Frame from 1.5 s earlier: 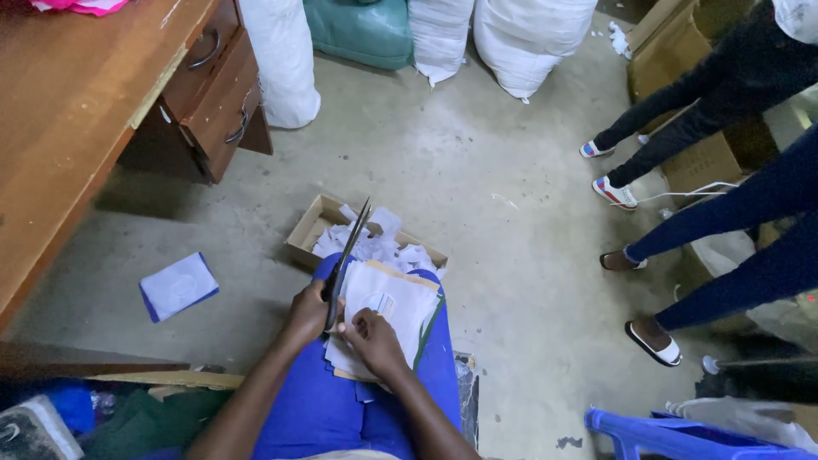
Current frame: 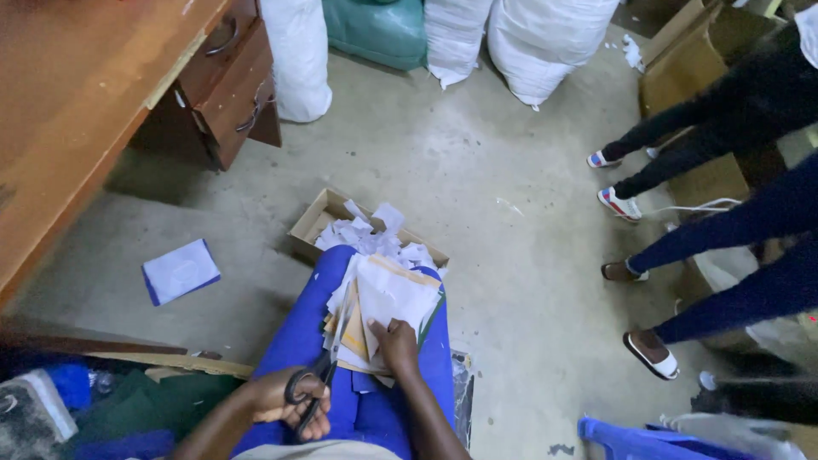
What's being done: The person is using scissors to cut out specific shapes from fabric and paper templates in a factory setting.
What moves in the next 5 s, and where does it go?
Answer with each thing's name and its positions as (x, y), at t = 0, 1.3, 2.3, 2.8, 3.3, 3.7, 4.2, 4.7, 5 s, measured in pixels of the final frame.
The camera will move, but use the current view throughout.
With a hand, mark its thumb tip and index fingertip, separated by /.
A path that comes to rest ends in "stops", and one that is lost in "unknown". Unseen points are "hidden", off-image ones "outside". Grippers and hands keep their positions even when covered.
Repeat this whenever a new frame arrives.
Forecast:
large black-handled scissors: (326, 364) (362, 366) (337, 346) (343, 366) (343, 366) (335, 358) (318, 383) (328, 367) (336, 366)
tan fabric piece with white backing: (390, 307) (383, 303) (368, 322) (364, 324) (358, 322) (351, 324) (351, 352) (342, 324) (343, 324)
left hand: (326, 394)/(326, 412) (368, 387)/(370, 401) (336, 362)/(347, 378) (349, 390)/(359, 405) (348, 385)/(366, 399) (336, 385)/(353, 395) (312, 413)/(311, 434) (327, 400)/(341, 418) (344, 391)/(354, 410)
right hand: (371, 319)/(393, 337) (384, 300)/(383, 314) (376, 324)/(373, 314) (351, 306)/(367, 306) (354, 314)/(361, 318) (346, 322)/(351, 321) (349, 306)/(377, 300) (352, 313)/(351, 308) (357, 307)/(361, 310)

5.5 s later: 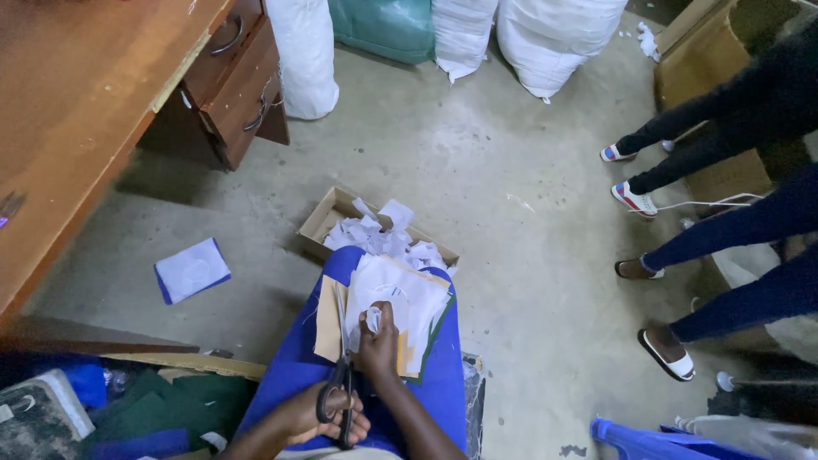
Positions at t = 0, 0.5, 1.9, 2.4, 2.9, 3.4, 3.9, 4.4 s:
large black-handled scissors: (343, 371) (332, 371) (345, 380) (338, 378) (327, 380) (329, 376) (317, 374) (322, 394)
tan fabric piece with white backing: (358, 330) (355, 335) (365, 328) (371, 332) (361, 334) (357, 337) (349, 340) (346, 348)
left hand: (355, 397)/(362, 410) (335, 394)/(336, 415) (351, 408)/(360, 422) (342, 411)/(332, 435) (327, 414)/(321, 434) (332, 409)/(329, 424) (324, 402)/(314, 421) (315, 431)/(312, 445)
right hand: (364, 314)/(369, 313) (376, 323)/(378, 316) (367, 328)/(366, 332) (388, 300)/(378, 324) (367, 321)/(378, 313) (353, 328)/(362, 323) (373, 342)/(373, 315) (360, 315)/(363, 334)

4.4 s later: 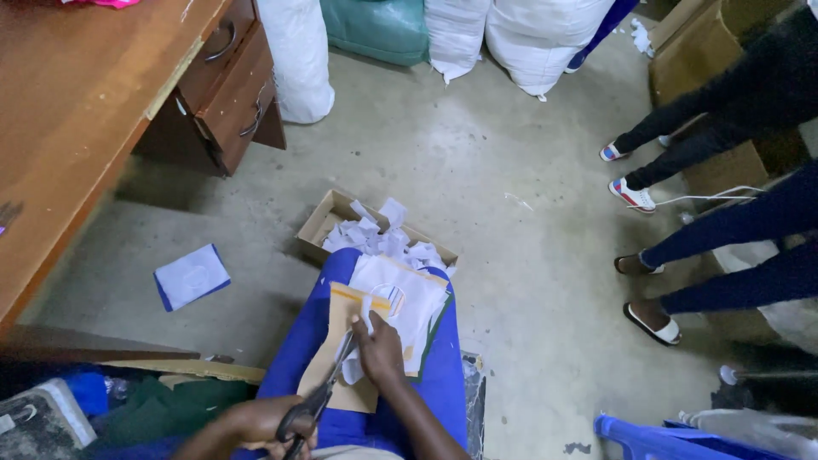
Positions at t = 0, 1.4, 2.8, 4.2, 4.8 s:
large black-handled scissors: (320, 394) (308, 379) (299, 372) (288, 305) (159, 358)
tan fabric piece with white backing: (343, 348) (328, 335) (320, 342) (323, 352) (147, 459)
tan fabric piece with white backing: (403, 294) (403, 294) (403, 294) (403, 294) (381, 300)
left hand: (313, 431)/(311, 444) (312, 408)/(311, 433) (299, 403)/(290, 418) (298, 336)/(289, 323) (239, 352)/(231, 342)
right hand: (355, 314)/(359, 333) (339, 339)/(336, 338) (336, 368)/(325, 363) (361, 331)/(366, 332) (400, 314)/(404, 323)

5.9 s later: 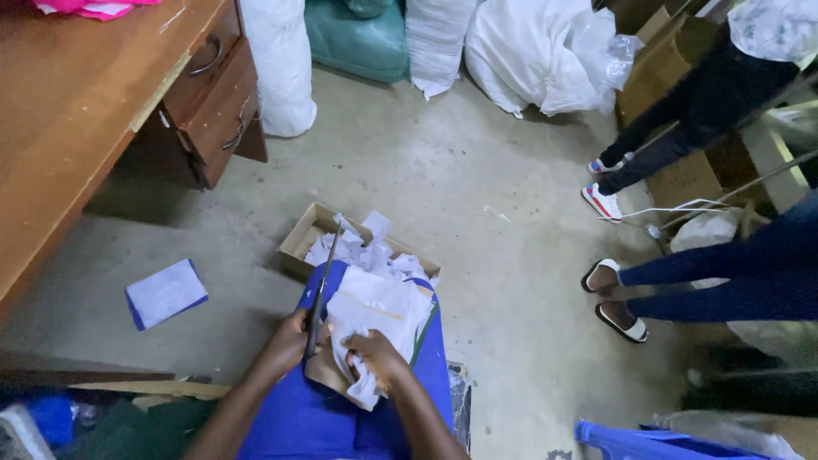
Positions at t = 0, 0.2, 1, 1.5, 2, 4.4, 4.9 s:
large black-handled scissors: (318, 300) (324, 299) (296, 328) (284, 334) (291, 338) hidden (299, 377)
tan fabric piece with white backing: (358, 351) (348, 370) (322, 365) (331, 364) (330, 363) (328, 335) (324, 334)
left hand: (334, 327)/(328, 324) (335, 337)/(329, 329) (305, 363)/(300, 362) (295, 362)/(294, 370) (305, 360)/(303, 351) unknown
right hand: (345, 342)/(348, 354) (325, 354)/(328, 371) (331, 351)/(332, 355) (305, 366)/(324, 371) (325, 353)/(328, 357) (329, 330)/(334, 320) (325, 329)/(328, 320)

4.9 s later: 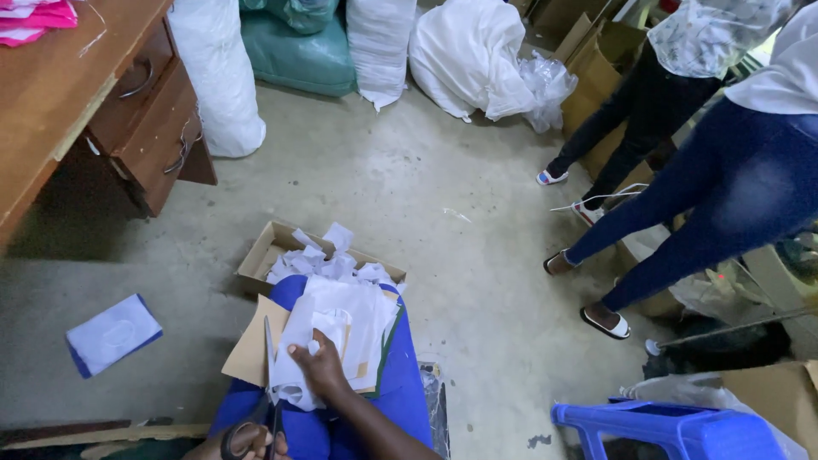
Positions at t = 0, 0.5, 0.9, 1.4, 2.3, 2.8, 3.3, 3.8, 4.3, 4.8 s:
large black-handled scissors: (268, 399) (266, 405) (265, 399) (264, 403) (265, 396) (262, 392) (218, 428) (233, 430) (281, 424) (231, 435)
tan fabric piece with white backing: (289, 349) (283, 349) (282, 353) (281, 355) (278, 358) (275, 360) (276, 370) (281, 368) (321, 358) (300, 355)
left hand: (270, 445)/(277, 444) (268, 427)/(281, 446) (274, 431)/(286, 440) (276, 434)/(282, 444) (269, 421)/(284, 441) (273, 416)/(278, 434) outside outside (298, 324)/(296, 331) outside
right hand: (290, 344)/(293, 335) (290, 344)/(290, 338) (289, 347)/(290, 337) (286, 347)/(289, 338) (283, 356)/(282, 345) (286, 360)/(282, 350) (309, 357)/(311, 335) (286, 320)/(289, 346) (303, 325)/(316, 321) (284, 338)/(287, 342)

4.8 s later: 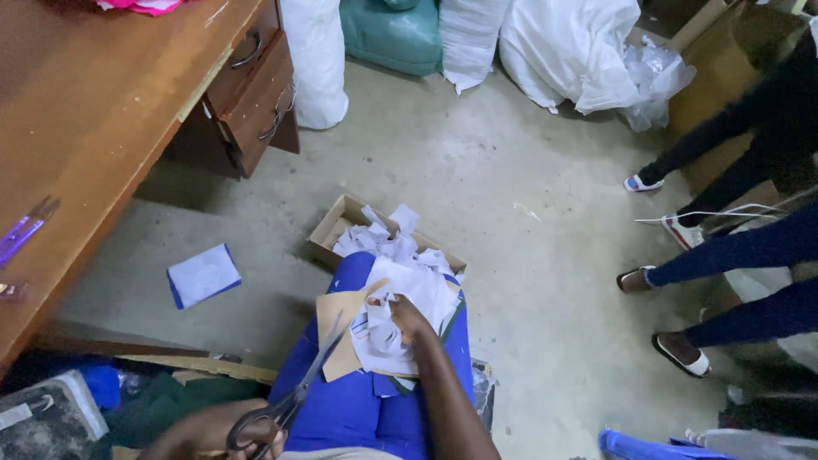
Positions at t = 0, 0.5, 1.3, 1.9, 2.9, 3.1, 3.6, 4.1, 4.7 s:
large black-handled scissors: (294, 399) (313, 380) (298, 394) (305, 384) (264, 394) (269, 387) (295, 392) (308, 384) (304, 385)
tan fabric piece with white backing: (360, 335) (342, 356) (344, 361) (342, 362) (335, 370) (334, 372) (349, 360) (347, 364) (347, 368)
left hand: (293, 429)/(279, 446) (309, 407)/(308, 430) (297, 416)/(291, 437) (304, 412)/(301, 429) (273, 408)/(259, 425) (252, 405)/(244, 413) (291, 420)/(288, 444) (293, 415)/(303, 437) (296, 410)/(299, 435)
right hand: (349, 316)/(350, 320) (355, 328)/(349, 337) (352, 326)/(350, 338) (354, 332)/(346, 342) (372, 339)/(363, 354) (364, 317)/(357, 328) (342, 328)/(355, 312) (348, 334)/(358, 319) (344, 344)/(358, 328)

